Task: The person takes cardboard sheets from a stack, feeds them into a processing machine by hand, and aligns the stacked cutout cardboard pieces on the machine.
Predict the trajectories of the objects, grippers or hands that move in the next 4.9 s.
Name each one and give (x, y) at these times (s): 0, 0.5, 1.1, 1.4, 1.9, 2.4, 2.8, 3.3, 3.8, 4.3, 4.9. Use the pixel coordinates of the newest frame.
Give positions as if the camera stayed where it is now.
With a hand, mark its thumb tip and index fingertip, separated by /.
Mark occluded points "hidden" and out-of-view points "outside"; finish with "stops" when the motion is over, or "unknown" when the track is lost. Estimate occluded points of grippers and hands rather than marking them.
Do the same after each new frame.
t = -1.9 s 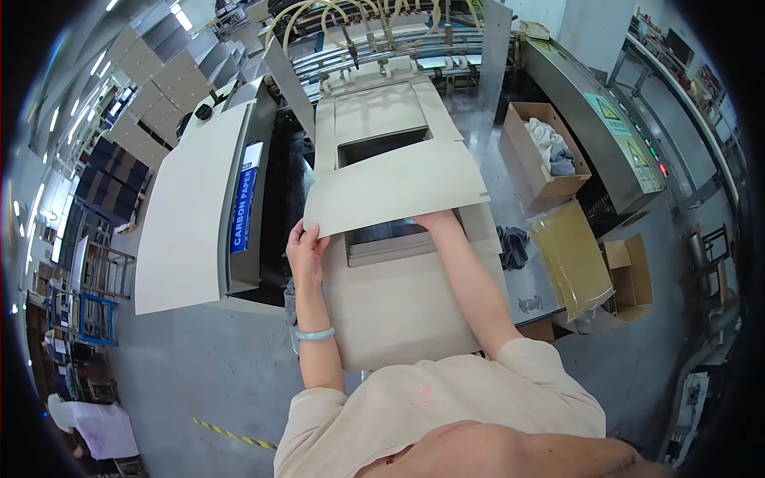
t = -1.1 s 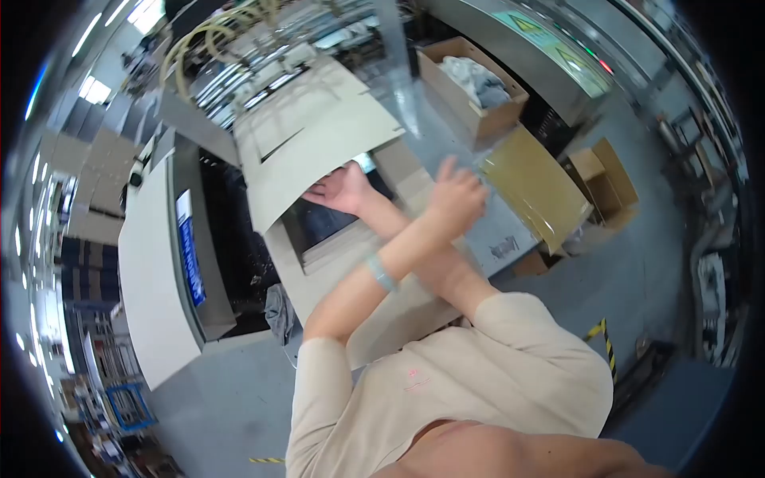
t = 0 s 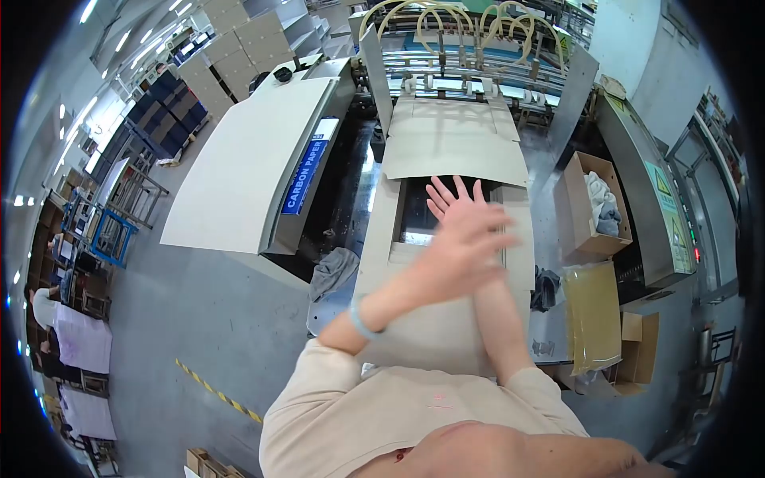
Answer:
grey cardboard sheet with window cutout: (453, 141) (402, 132) (402, 132) (402, 132) (402, 132) (402, 132) (402, 132) (402, 132) (402, 132) hidden hidden
plain grey cardboard sheet: (245, 161) (245, 161) (245, 160) (244, 174) (301, 210) (385, 227) (445, 237) (467, 207) (464, 202) (468, 194) (471, 175)
left hand: (494, 269)/(514, 242) (262, 247)/(238, 212) (226, 240)/(225, 219) (258, 252)/(257, 242) (366, 325)/(366, 304) (274, 288)/(286, 290) (345, 274)/(348, 274) (379, 247)/(382, 252) (392, 233)/(397, 239) (415, 252)/(408, 245) (418, 263)/(406, 247)
right hand: (480, 182)/(451, 174) (449, 191)/(432, 190) (449, 197)/(436, 194) (437, 194)/(426, 191) (409, 218)/(401, 210) (526, 185)/(526, 182) (549, 179)/(551, 176) (546, 150)/(545, 136) (467, 290)/(460, 285) (503, 249)/(491, 250) (502, 222)/(492, 225)

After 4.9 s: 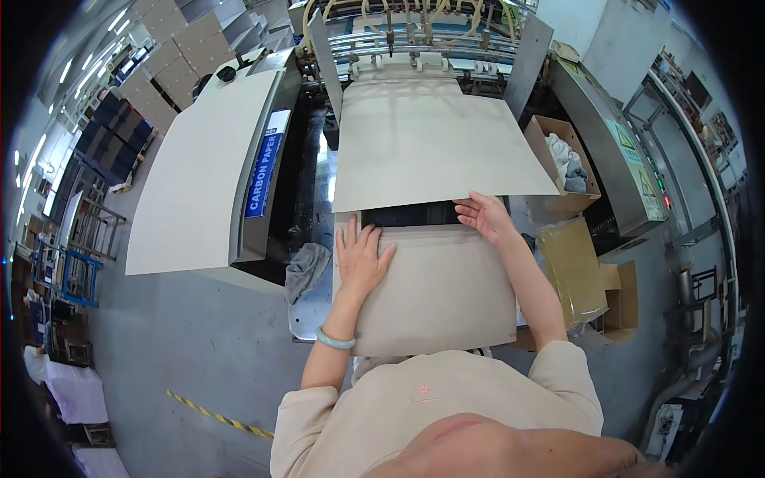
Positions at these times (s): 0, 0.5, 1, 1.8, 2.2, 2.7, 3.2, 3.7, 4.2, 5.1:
plain grey cardboard sheet: (433, 149) (434, 140) (432, 126) (430, 113) (428, 107) (426, 101) (426, 87) stops
right hand: (472, 192)/(461, 196) (469, 181)/(460, 185) (462, 163)/(453, 166) (457, 146)/(448, 149) (455, 136)/(446, 140) (451, 132)/(444, 136) (507, 198)/(505, 190) (527, 257)/(530, 250) (525, 246)/(530, 235) (504, 244)/(516, 228)

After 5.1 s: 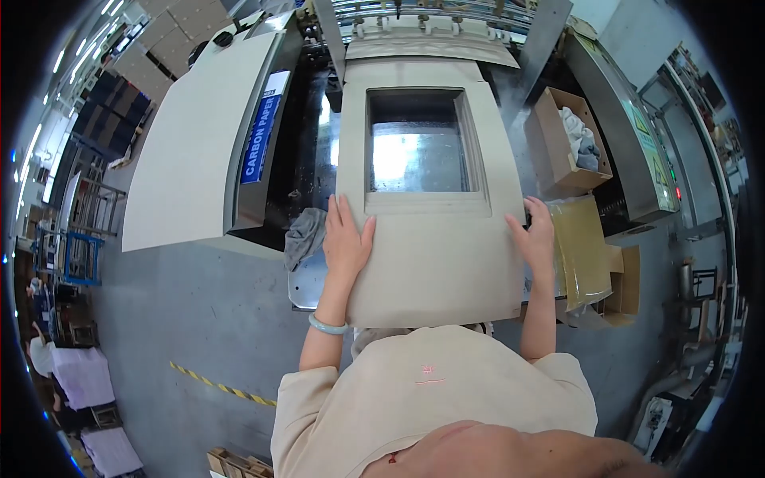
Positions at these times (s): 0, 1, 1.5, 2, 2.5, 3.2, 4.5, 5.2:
grey cardboard sheet with window cutout: (428, 222) (429, 217) (427, 223) (427, 218) (426, 210) (424, 182) (421, 144) (409, 123)
left hand: (369, 219)/(340, 199) (350, 216)/(328, 199) (340, 209)/(336, 201) (337, 208)/(339, 205) (333, 206)/(337, 201) (330, 178)/(335, 176) (303, 168)/(318, 160) (214, 243)/(197, 229)
right hand: (513, 216)/(526, 201) (524, 200)/(520, 190) (516, 210)/(515, 200) (515, 207)/(517, 197) (514, 198)/(520, 179) (513, 173)/(516, 157) (496, 149)/(483, 134) (450, 136)/(426, 126)

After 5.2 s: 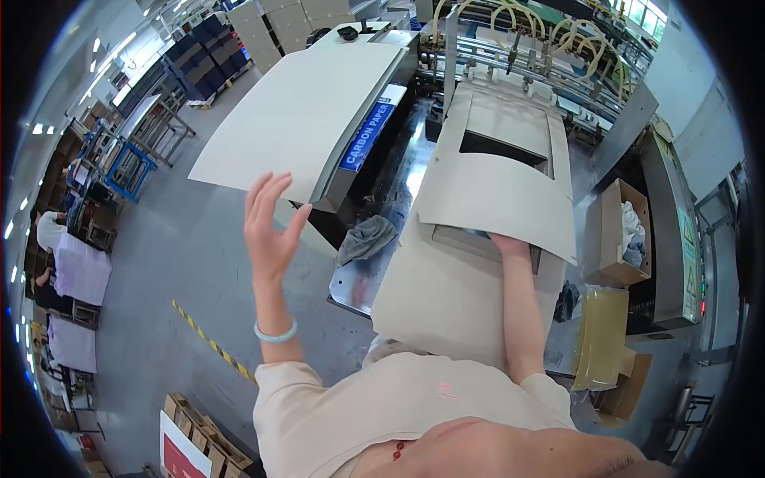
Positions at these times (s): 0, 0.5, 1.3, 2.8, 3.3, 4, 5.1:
grey cardboard sheet with window cutout: (502, 173) (523, 161) (519, 153) (516, 131) stops
plain grey cardboard sheet: (293, 117) (293, 117) (293, 117) (295, 110) (347, 173) (485, 187) (501, 201)
left hand: (303, 206)/(294, 187) (297, 205)/(296, 181) (366, 232)/(367, 222) (282, 197)/(281, 181) (421, 283)/(425, 269) (370, 220)/(376, 210) (378, 201)/(381, 202)
right hand: (527, 197)/(509, 181) (518, 192)/(497, 182) (511, 188)/(495, 177) (491, 194)/(475, 184) (449, 220)/(442, 209) (603, 211)/(605, 199) (640, 220)/(638, 206)

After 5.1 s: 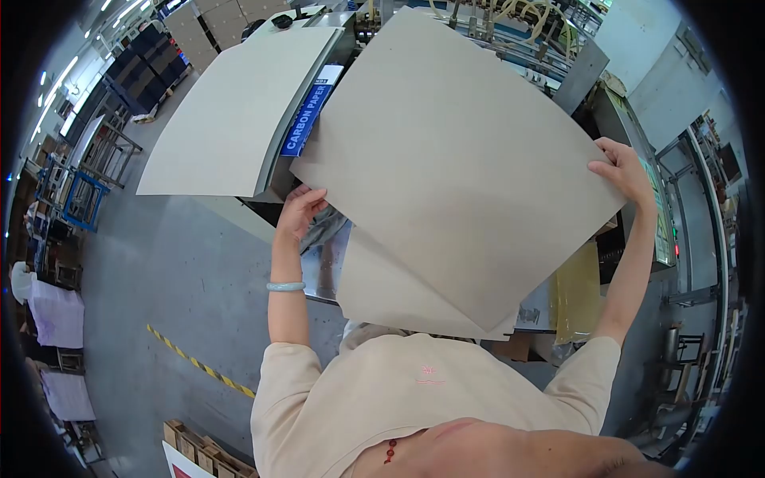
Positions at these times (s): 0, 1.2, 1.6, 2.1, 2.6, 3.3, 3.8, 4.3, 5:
plain grey cardboard sheet: (452, 167) (465, 151) (457, 149) (464, 144) (474, 131) (474, 111) (476, 107) (474, 100) (472, 82)
left hand: (324, 184)/(327, 184) (368, 165)/(374, 172) (367, 175)/(373, 177) (329, 253)/(322, 233) (425, 260)/(418, 232) unknown
right hand: (600, 169)/(596, 156) (473, 236)/(466, 233) (502, 203)/(488, 202) (506, 194)/(497, 194) (505, 174)/(497, 173) (499, 141)/(490, 141) (501, 136)/(492, 137) (494, 127)/(486, 129) (555, 280)/(559, 272)

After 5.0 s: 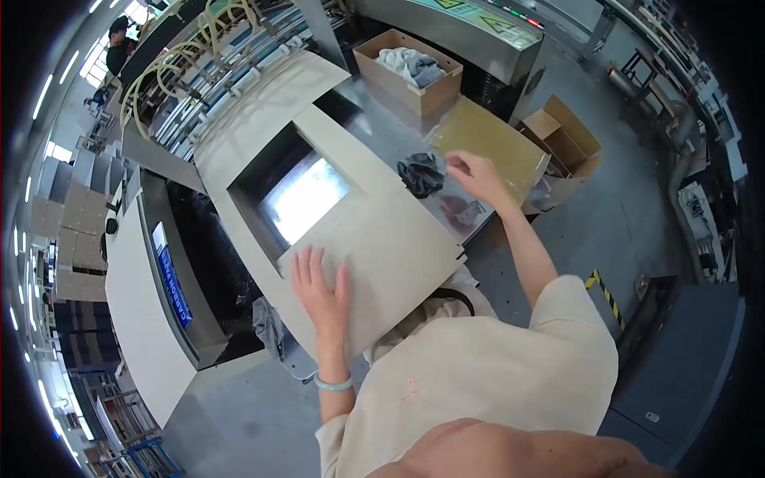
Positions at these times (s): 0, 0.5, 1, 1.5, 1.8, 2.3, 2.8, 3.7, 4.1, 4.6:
left hand: (345, 268)/(326, 250) (420, 163)/(420, 165) (420, 152)/(418, 154) (387, 237)/(386, 223) (329, 308)/(309, 296) (327, 310)/(289, 308) unknown
right hand: (451, 172)/(448, 162) (467, 220)/(464, 213) (425, 170)/(424, 152) (437, 171)/(440, 161) (419, 181)/(419, 156) (393, 218)/(404, 179) (392, 211)/(395, 177) (401, 203)/(397, 177) (403, 206)/(396, 178) (392, 193)/(387, 166)

